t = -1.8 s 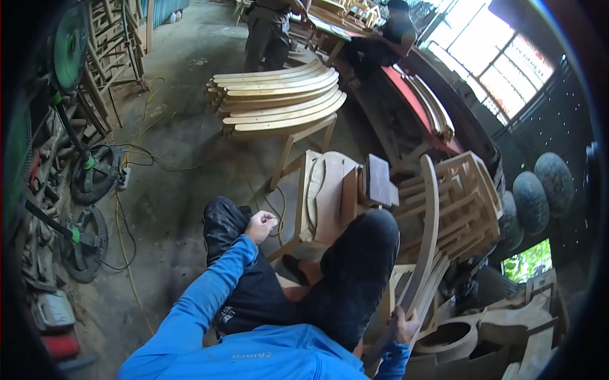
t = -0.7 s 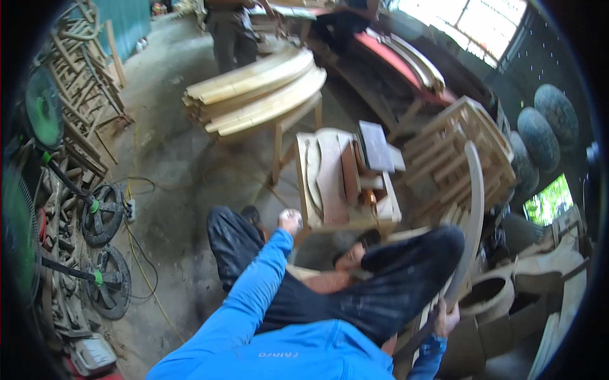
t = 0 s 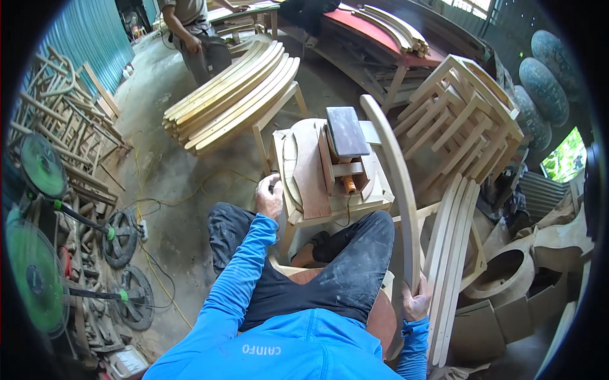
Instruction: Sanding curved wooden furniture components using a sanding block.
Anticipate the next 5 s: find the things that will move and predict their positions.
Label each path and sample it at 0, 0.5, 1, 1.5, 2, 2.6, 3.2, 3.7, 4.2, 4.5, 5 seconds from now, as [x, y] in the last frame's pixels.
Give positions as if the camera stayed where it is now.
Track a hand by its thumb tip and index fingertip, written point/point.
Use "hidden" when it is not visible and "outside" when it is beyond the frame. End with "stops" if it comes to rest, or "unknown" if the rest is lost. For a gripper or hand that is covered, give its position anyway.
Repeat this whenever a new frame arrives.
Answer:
curved wooden slat: [407, 209] [379, 187] [364, 177] [364, 186] [359, 168] [367, 185] [352, 150] [346, 145] [347, 136] [342, 120] [336, 97]
left hand: [279, 183]/[277, 177] [367, 145]/[349, 125] [356, 135]/[344, 113] [346, 128]/[337, 108] [339, 109]/[331, 94] [366, 151]/[348, 123] [336, 104]/[324, 89] [348, 140]/[337, 112] [347, 120]/[333, 100] [338, 96]/[326, 84] [334, 85]/[319, 77]
right hand: [403, 282]/[416, 267] [394, 270]/[405, 255] [388, 265]/[395, 245] [390, 280]/[398, 264] [384, 251]/[392, 239] [391, 296]/[401, 286] [379, 230]/[389, 209] [351, 220]/[361, 210] [360, 220]/[370, 198] [350, 170]/[361, 150] [342, 122]/[351, 114]

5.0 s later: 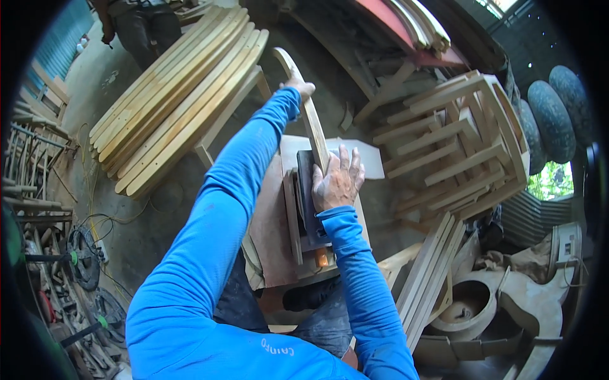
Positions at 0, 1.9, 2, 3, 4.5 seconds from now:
curved wooden slat: [310, 116] [322, 130] [313, 119] [331, 86] [329, 163]
left hand: [309, 89]/[288, 72] [328, 130]/[311, 102] [322, 110]/[302, 85] [340, 80]/[320, 65] [339, 168]/[324, 134]
right hand: [315, 172]/[331, 158] [329, 217]/[342, 198] [323, 196]/[336, 177] [324, 126]/[339, 114] [332, 254]/[346, 234]

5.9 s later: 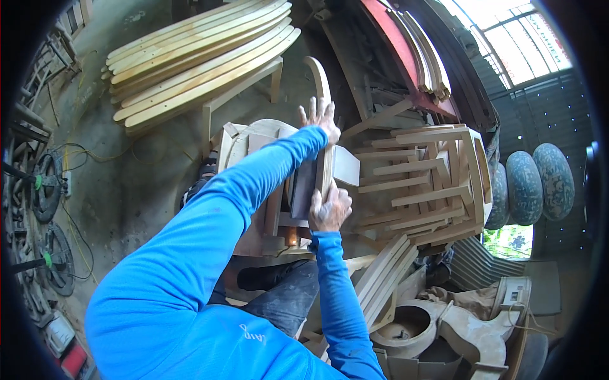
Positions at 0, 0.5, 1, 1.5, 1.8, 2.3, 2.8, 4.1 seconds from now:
curved wooden slat: [326, 138] [322, 212] [320, 180] [315, 244] [308, 265] [309, 195] [321, 163] [293, 262]
left hand: [334, 131]/[329, 102] [324, 245]/[324, 203] [329, 161]/[325, 125] [329, 185]/[328, 147] [329, 240]/[330, 198] [321, 117]/[321, 93] [323, 166]/[320, 129] [319, 282]/[320, 272]
right hand: [316, 193]/[332, 180] [298, 307]/[312, 297] [302, 253]/[316, 245] [294, 336]/[305, 331] [289, 367]/[298, 364] [297, 296]/[308, 288] [299, 241]/[312, 233] [374, 328]/[367, 315]

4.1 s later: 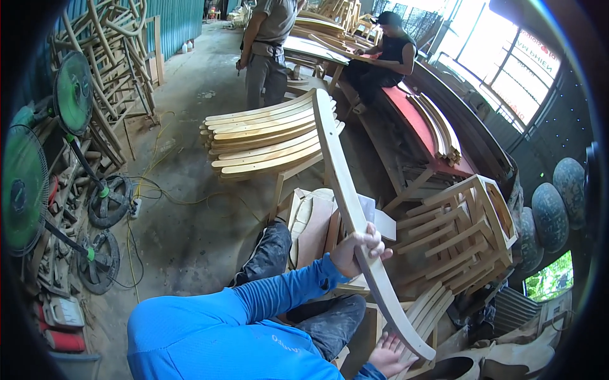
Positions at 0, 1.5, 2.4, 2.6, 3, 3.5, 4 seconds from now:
curved wooden slat: [357, 226] [391, 300] [447, 283] [460, 232] [446, 249] [437, 257] [463, 183]
left hand: [371, 240]/[372, 236] [369, 229]/[367, 224] [405, 242]/[401, 246] [416, 225]/[413, 239] [410, 230]/[406, 234] [404, 215]/[400, 218] [414, 187]/[419, 203]
right hand: [417, 349]/[410, 337] outside [569, 297]/[559, 299] [572, 147]/[564, 132] [585, 211]/[576, 203] [540, 267]/[526, 282] [521, 48]/[520, 54]

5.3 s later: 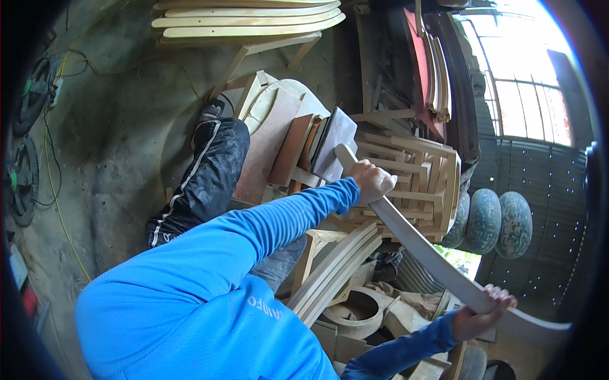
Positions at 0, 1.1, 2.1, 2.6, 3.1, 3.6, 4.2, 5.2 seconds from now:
curved wooden slat: [430, 259] [427, 241] [352, 237] [341, 230] [427, 248] [369, 226] [340, 212] [419, 234]
left hand: [393, 181]/[382, 188] [384, 196]/[389, 181] [348, 213]/[363, 192] [365, 205]/[357, 186] [408, 189]/[391, 195] [380, 174]/[377, 172] [363, 168]/[361, 164] [390, 217]/[399, 206]
right hand: [510, 299]/[507, 298] [461, 330]/[465, 320] [318, 330]/[337, 322] [296, 319]/[310, 317] [450, 352]/[457, 341] [337, 324]/[351, 320] [299, 298]/[313, 295] [467, 325]/[484, 327]

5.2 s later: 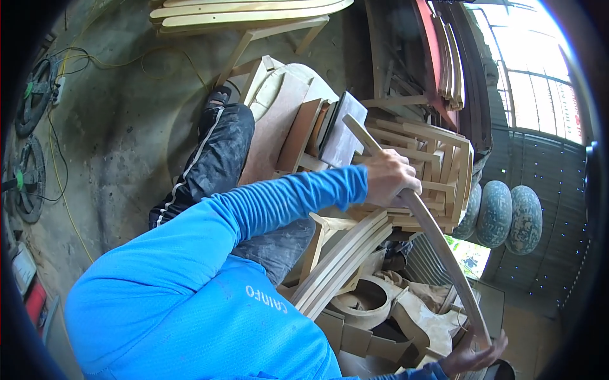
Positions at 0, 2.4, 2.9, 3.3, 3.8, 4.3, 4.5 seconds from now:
curved wooden slat: [430, 228] [443, 241] [365, 282] [319, 273] [339, 245] [349, 273] [350, 244]
left hand: [400, 209]/[411, 198] [409, 209]/[414, 198] [372, 196]/[368, 180] [339, 205]/[348, 178] [352, 147]/[362, 120] [346, 190]/[353, 161] [350, 163]/[357, 136]
right hand: [472, 327]/[488, 330] [544, 299]/[548, 285] outside unknown

